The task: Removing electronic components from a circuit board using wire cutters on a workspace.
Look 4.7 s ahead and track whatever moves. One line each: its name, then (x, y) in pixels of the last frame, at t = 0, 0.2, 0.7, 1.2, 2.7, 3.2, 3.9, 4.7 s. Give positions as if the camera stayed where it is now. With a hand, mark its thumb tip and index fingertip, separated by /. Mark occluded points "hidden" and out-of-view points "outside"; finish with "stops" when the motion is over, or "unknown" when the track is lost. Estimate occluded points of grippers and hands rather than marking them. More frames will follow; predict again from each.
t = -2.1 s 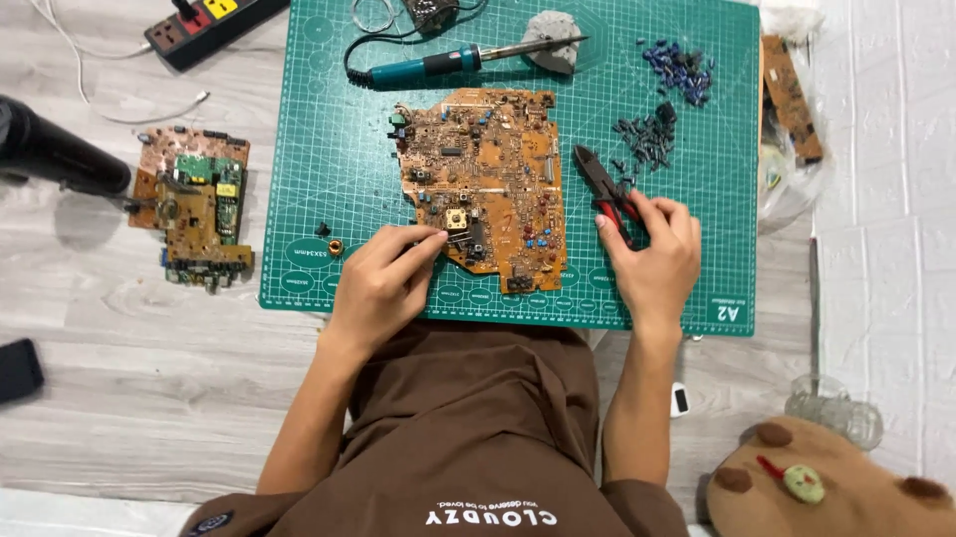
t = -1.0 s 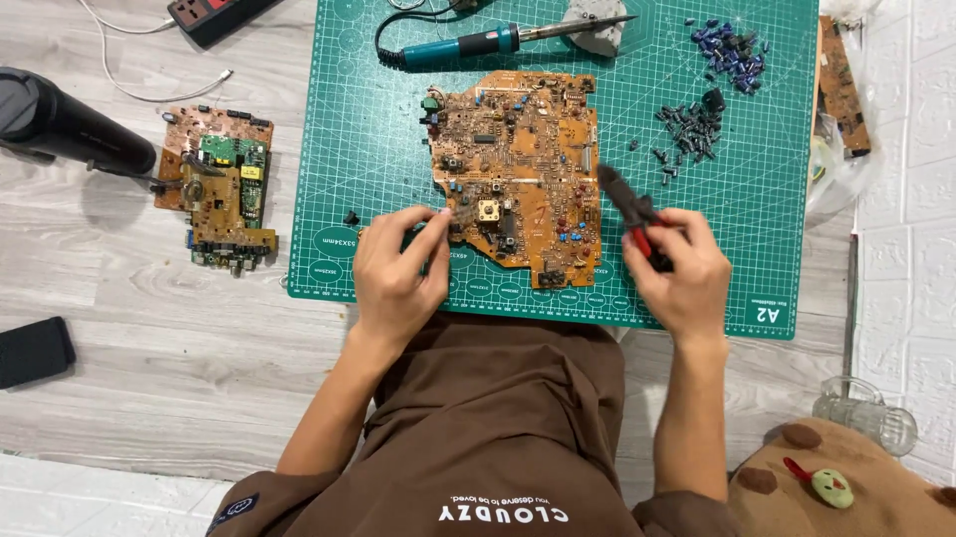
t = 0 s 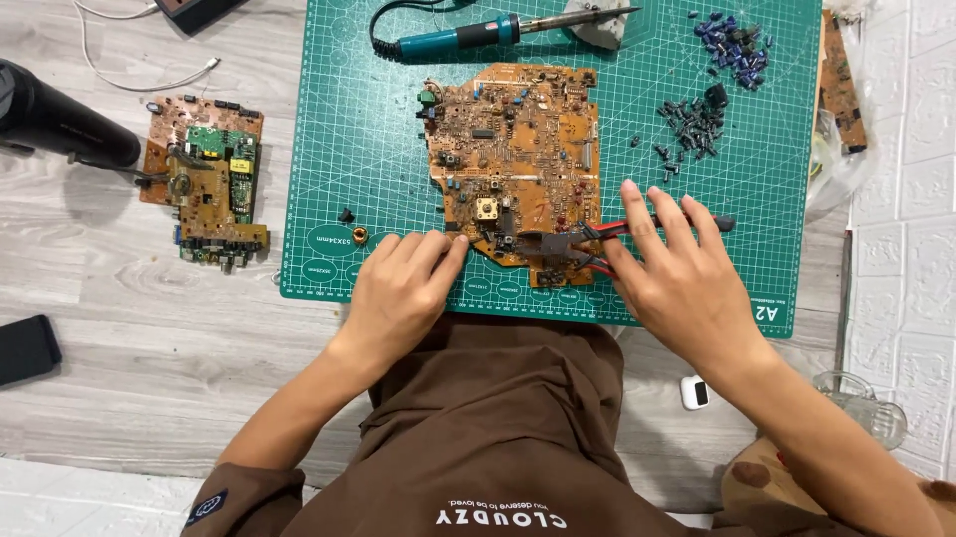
red and black wire cutters: (586, 243) (582, 243) (581, 253) (667, 220) (573, 295) (588, 272) (569, 288) (593, 296)
left hand: (441, 244)/(464, 241) (452, 245)/(461, 244) (452, 263)/(461, 242) (454, 258)/(465, 239) (450, 245)/(466, 228) (465, 232)/(468, 238) (457, 244)/(472, 228) (446, 263)/(478, 267)
right hand: (615, 250)/(614, 238) (616, 245)/(611, 236) (611, 251)/(632, 259) (686, 244)/(689, 238) (606, 313)/(606, 300) (620, 308)/(615, 308) (599, 318)/(604, 300) (620, 307)/(614, 296)

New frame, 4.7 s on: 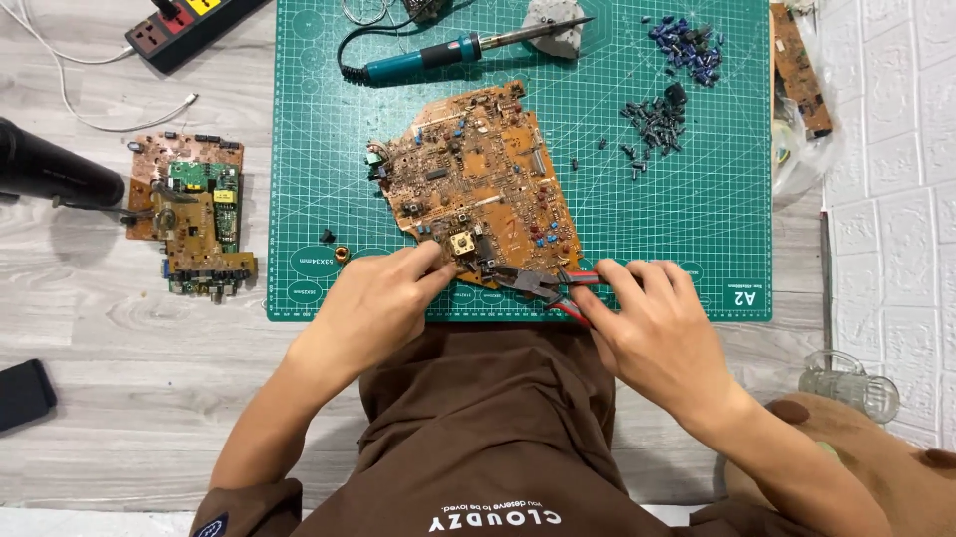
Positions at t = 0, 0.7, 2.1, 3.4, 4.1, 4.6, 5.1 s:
large orange circuit board: (475, 185) (472, 187) (474, 183) (480, 182) (426, 165) (426, 171) (429, 174)
red and black wire cutters: (560, 291) (556, 298) (567, 287) (659, 300) (618, 243) (539, 268) (539, 273)
left hand: (415, 270)/(447, 272) (423, 280)/(443, 263) (432, 268)/(447, 268) (401, 266)/(424, 248) (399, 258)/(425, 250) (386, 241)/(409, 240) (410, 237)/(409, 244)
right hand: (586, 299)/(580, 289) (586, 325)/(579, 301) (614, 297)/(604, 292) (682, 314)/(686, 305) (642, 270)/(638, 243) (569, 286)/(543, 268) (584, 304)/(563, 290)

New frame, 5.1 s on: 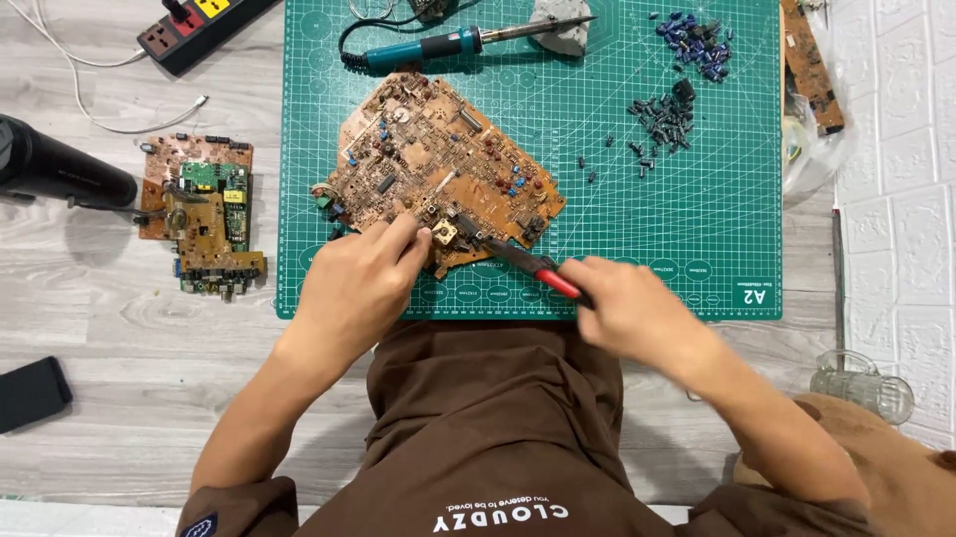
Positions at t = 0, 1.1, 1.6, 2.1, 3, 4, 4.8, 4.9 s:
large orange circuit board: (436, 173) (456, 177) (464, 182) (466, 185) (468, 181) (474, 196) stops
red and black wire cutters: (547, 273) (592, 280) (569, 283) (583, 285) (649, 252) (579, 295) (602, 208) (584, 220)
left hand: (417, 236)/(416, 243) (461, 240)/(477, 236) (471, 245)/(486, 243) (468, 241)/(488, 242) (471, 245)/(488, 233) (501, 251)/(505, 247) (487, 256)/(505, 242) (490, 258)/(504, 243)
right hand: (592, 304)/(570, 291) (626, 309)/(598, 284) (603, 299)/(582, 286) (621, 327)/(602, 321) (673, 283)/(655, 255) (602, 333)/(586, 303) (682, 205)/(684, 222) (654, 204)/(643, 202)

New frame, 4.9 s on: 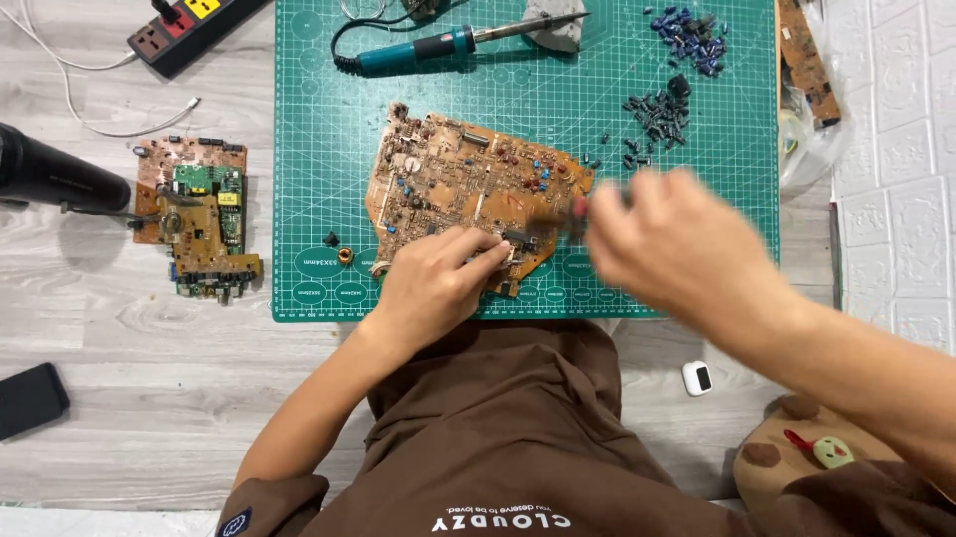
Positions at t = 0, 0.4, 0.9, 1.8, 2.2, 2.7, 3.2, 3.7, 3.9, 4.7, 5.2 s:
red and black wire cutters: (583, 221) (574, 247) (595, 245) (579, 298) (576, 302) (665, 240) (649, 257) (594, 282) (587, 278) (605, 271) (670, 207)
left hand: (489, 260)/(503, 245) (488, 261)/(506, 246) (491, 260)/(508, 246) (497, 258)/(510, 253) (498, 258)/(513, 257) (497, 259)/(508, 253) (495, 253)/(506, 240) (505, 256)/(517, 245) (514, 259)/(527, 245) (510, 248)/(530, 230) (498, 248)/(513, 231)
right hand: (653, 204)/(643, 202) (644, 250)/(629, 238) (671, 262)/(669, 246) (607, 327)/(586, 300) (608, 339)/(598, 319) (666, 278)/(659, 256) (666, 294)/(653, 264) (615, 329)/(604, 293) (605, 328)/(599, 290) (626, 317)/(613, 306) (678, 254)/(676, 213)

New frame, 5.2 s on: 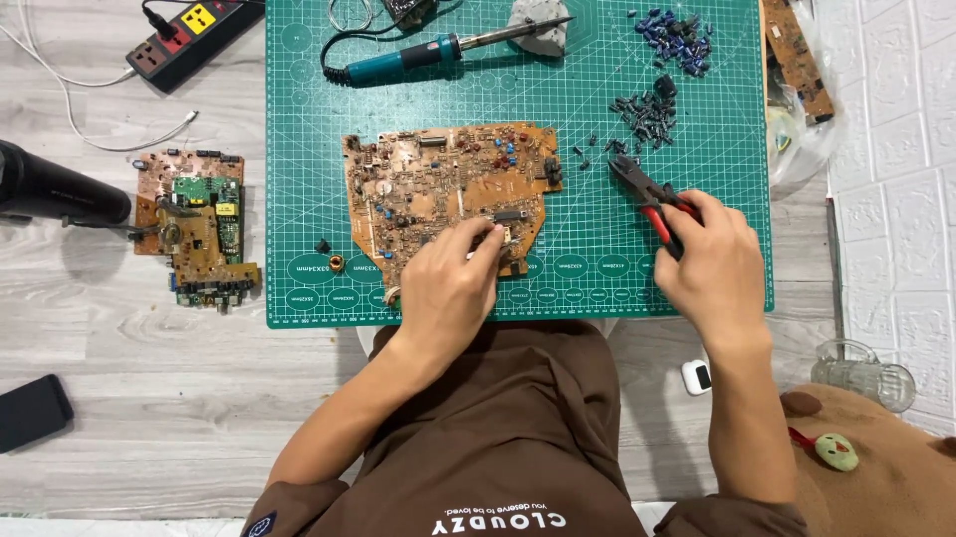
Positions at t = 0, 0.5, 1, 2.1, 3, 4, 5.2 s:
large orange circuit board: (448, 206) (442, 211) (442, 211) (464, 199) (473, 207) (467, 220) (463, 218)
red and black wire cutters: (657, 204) (610, 213) (629, 219) (550, 312) (598, 312) (598, 287) (623, 271)
metal tweezers: hidden hidden (383, 271) (446, 309) hidden hidden hidden
left hand: (486, 249)/(499, 232) (484, 250)/(494, 235) (413, 253)/(379, 277) (455, 305)/(452, 285) (519, 206)/(551, 177) (506, 187)/(522, 187) (511, 186)/(522, 186)
right hand: (667, 251)/(663, 210) (602, 224)/(621, 223) (625, 226)/(642, 234) (566, 347)/(565, 313) (605, 352)/(604, 315) (620, 315)/(613, 293) (644, 306)/(621, 301)

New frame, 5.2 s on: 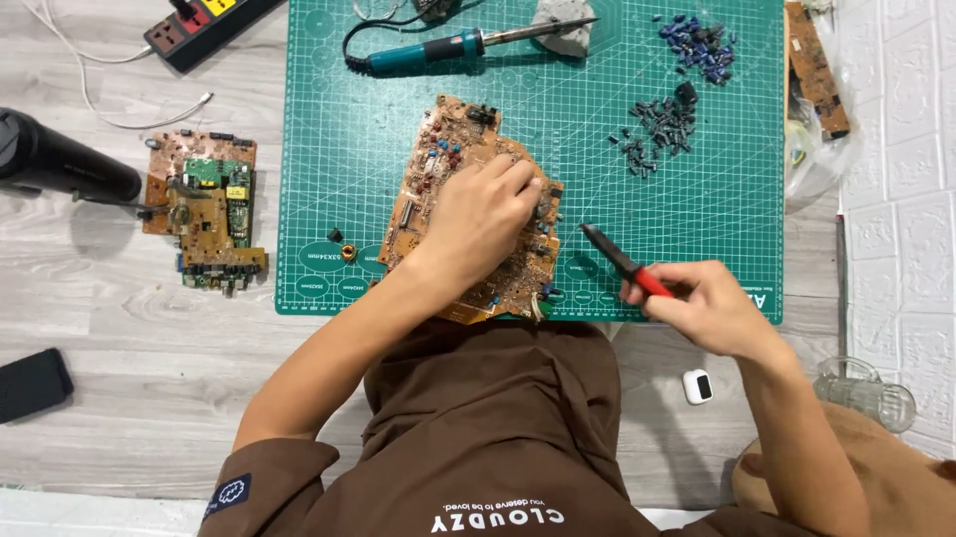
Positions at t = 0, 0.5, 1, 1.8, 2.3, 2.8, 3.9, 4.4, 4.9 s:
red and black wire cutters: (635, 273) (687, 196) (695, 197) (699, 228) (698, 220) (671, 229) (676, 219) stops
metal tweezers: hidden (497, 185) hidden hidden (292, 248) hidden (334, 197) stops
left hand: (525, 184)/(535, 184) (501, 178)/(518, 160) (423, 217)/(425, 187) (330, 202)/(324, 165) (317, 212)/(291, 161) (313, 201)/(257, 151) (528, 495)/(565, 428) (570, 514)/(589, 414) (569, 486)/(614, 385)
right hand: (654, 309)/(631, 304) (692, 233)/(694, 199) (699, 234)/(703, 202) (703, 261)/(707, 234) (694, 249)/(699, 230) (672, 248)/(683, 231) (565, 488)/(565, 427) (575, 458)/(616, 389) (502, 494)/(476, 433)

